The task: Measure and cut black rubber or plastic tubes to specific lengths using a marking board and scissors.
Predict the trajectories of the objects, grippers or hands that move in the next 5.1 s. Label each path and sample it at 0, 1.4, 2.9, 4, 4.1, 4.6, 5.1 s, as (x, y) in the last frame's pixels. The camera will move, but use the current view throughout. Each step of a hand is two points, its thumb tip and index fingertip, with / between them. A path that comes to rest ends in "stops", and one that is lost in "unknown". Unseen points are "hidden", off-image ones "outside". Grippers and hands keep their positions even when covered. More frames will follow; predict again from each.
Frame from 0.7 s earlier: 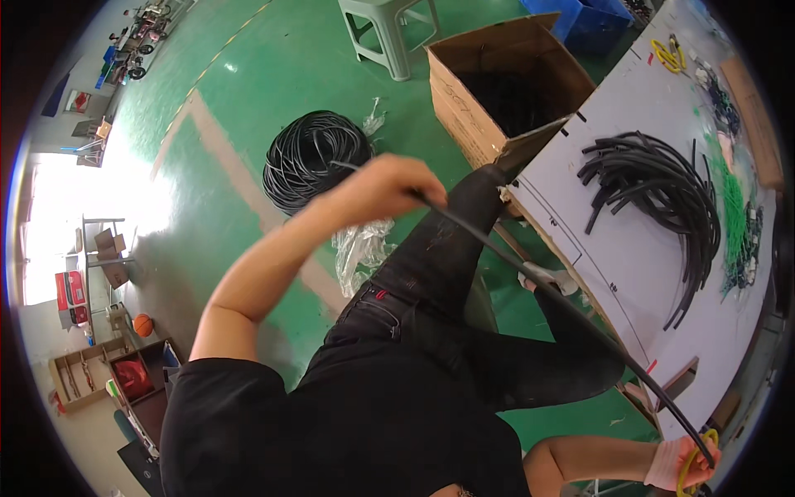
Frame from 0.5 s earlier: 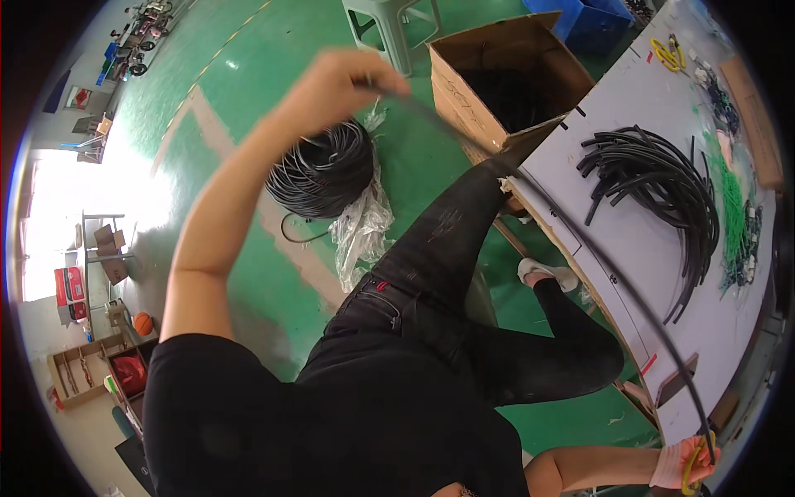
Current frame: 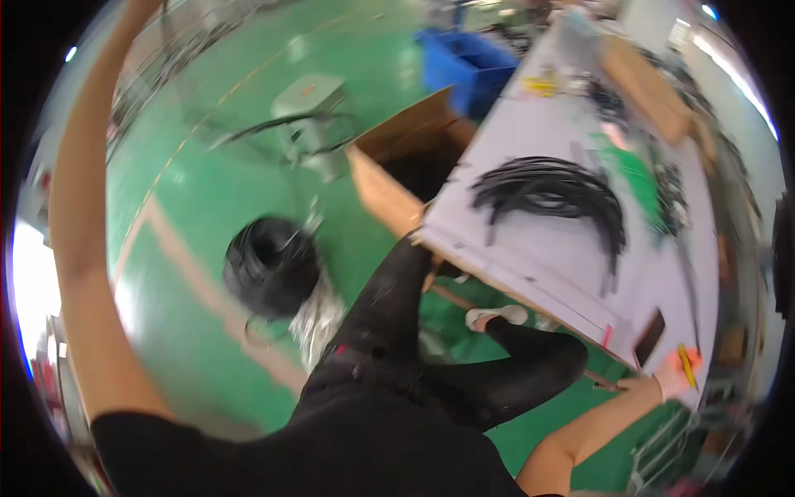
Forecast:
yellow-handled scissors: (687, 367) (593, 341) (594, 369) (600, 373) stops
black rubber tube: (687, 280) (521, 311) (532, 329) (492, 299) stops
left hand: outside (444, 298)/(472, 263) (441, 296)/(439, 290) (404, 253)/(403, 247) (402, 247)/(401, 242) (407, 242)/(411, 234) (407, 242)/(410, 236)
right hand: (699, 363)/(698, 361) (566, 326)/(566, 322) (591, 351)/(585, 350) (601, 357)/(596, 360) (603, 357)/(598, 359) stops

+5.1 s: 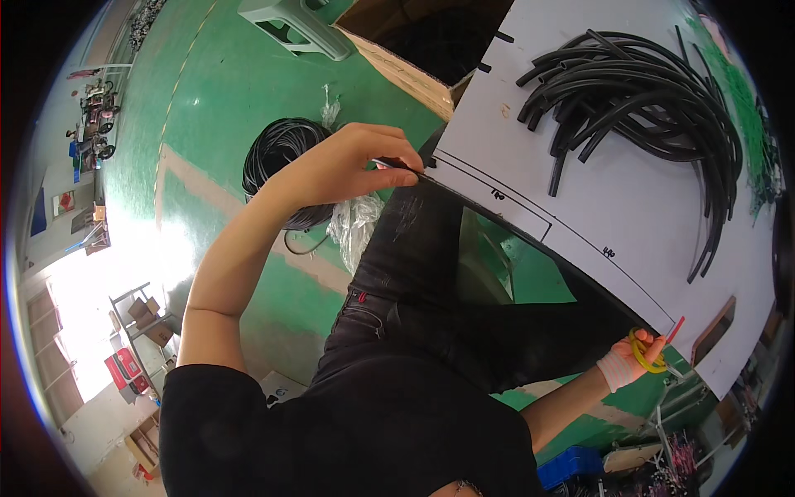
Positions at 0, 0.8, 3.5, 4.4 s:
yellow-handled scissors: (651, 355) (724, 265) (735, 366) (715, 402)
black rubber tube: (542, 247) (654, 84) hidden hidden
long black rubber tube: hidden hidden (411, 253) (600, 314)
left hand: (411, 183)/(416, 170) (509, 103)/(502, 110) (143, 187)/(149, 205) (492, 318)/(518, 284)
right hand: (663, 344)/(661, 339) (723, 285)/(708, 246) (746, 357)/(748, 355) (694, 362)/(696, 357)

